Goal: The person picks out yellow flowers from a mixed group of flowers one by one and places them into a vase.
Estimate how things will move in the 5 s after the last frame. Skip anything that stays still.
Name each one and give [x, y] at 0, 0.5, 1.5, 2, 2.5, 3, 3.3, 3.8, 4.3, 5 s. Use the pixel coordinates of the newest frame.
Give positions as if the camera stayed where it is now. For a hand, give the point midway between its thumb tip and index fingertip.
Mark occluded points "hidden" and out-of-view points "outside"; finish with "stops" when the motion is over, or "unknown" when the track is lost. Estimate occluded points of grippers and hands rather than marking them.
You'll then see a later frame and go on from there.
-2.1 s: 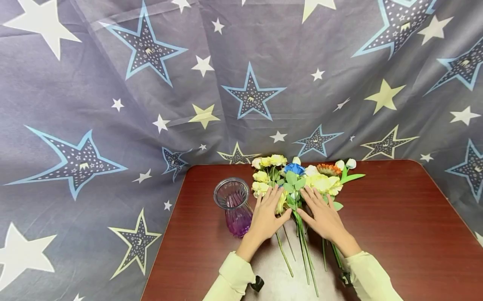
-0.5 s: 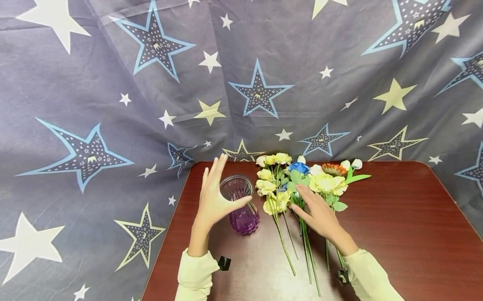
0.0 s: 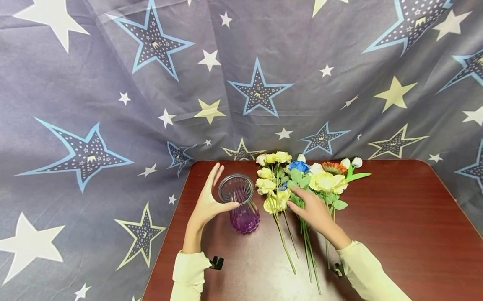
left hand: [223, 183] [227, 189] [232, 201] [232, 204] stops
right hand: [282, 194] [278, 202] [272, 219] [272, 223] [274, 226] [273, 230] stops

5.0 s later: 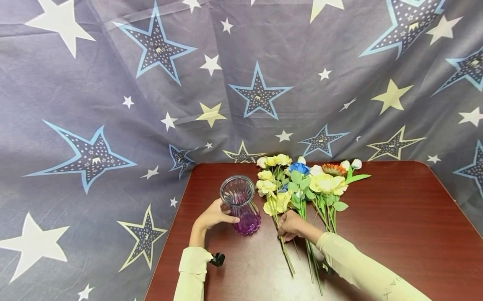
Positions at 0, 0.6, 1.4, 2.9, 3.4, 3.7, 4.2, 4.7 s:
bunch of pale yellow roses: [267, 187] [268, 187] [267, 183] [261, 163] [262, 151] [262, 142] [261, 121] [268, 88]
right hand: [274, 231] [272, 230] [273, 226] [275, 213] [273, 201] [272, 194] [267, 177] [263, 156]

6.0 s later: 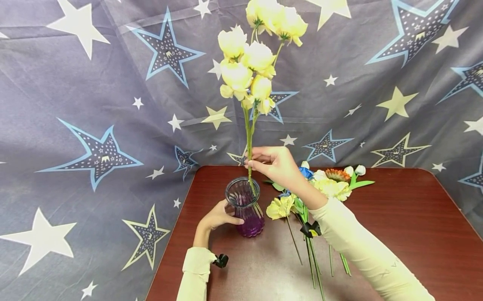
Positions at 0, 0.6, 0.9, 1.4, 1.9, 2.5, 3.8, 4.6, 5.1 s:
bunch of pale yellow roses: [251, 90] [245, 102] [245, 106] [239, 114] [235, 121] [236, 123] [221, 136] [210, 142] [210, 144]
right hand: [240, 159] [235, 168] [234, 170] [233, 176] [231, 178] [235, 181] [232, 187] [230, 190] [228, 191]

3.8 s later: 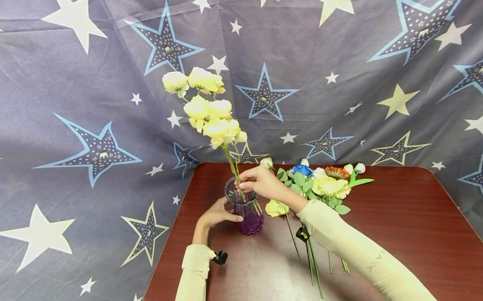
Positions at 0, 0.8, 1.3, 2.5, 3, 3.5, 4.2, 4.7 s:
bunch of pale yellow roses: [221, 133] [209, 139] [210, 142] [215, 147] [223, 148] [229, 148] [230, 154] [230, 157]

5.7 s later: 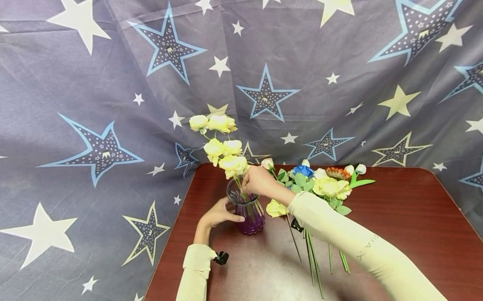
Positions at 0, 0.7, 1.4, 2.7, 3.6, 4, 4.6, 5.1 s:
right hand: [237, 191] [237, 191] [237, 192] [250, 180] [272, 188] [278, 196] [281, 209] [283, 218]

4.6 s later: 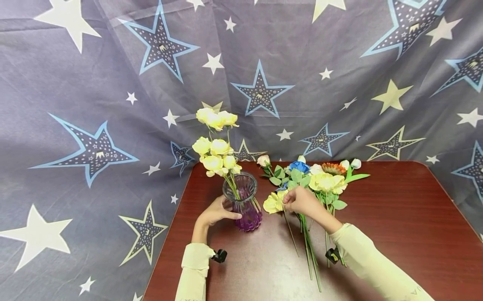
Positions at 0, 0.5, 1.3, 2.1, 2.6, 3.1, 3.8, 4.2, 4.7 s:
right hand: [278, 206] [279, 215] [288, 218] [281, 228] [282, 227] [283, 225] stops

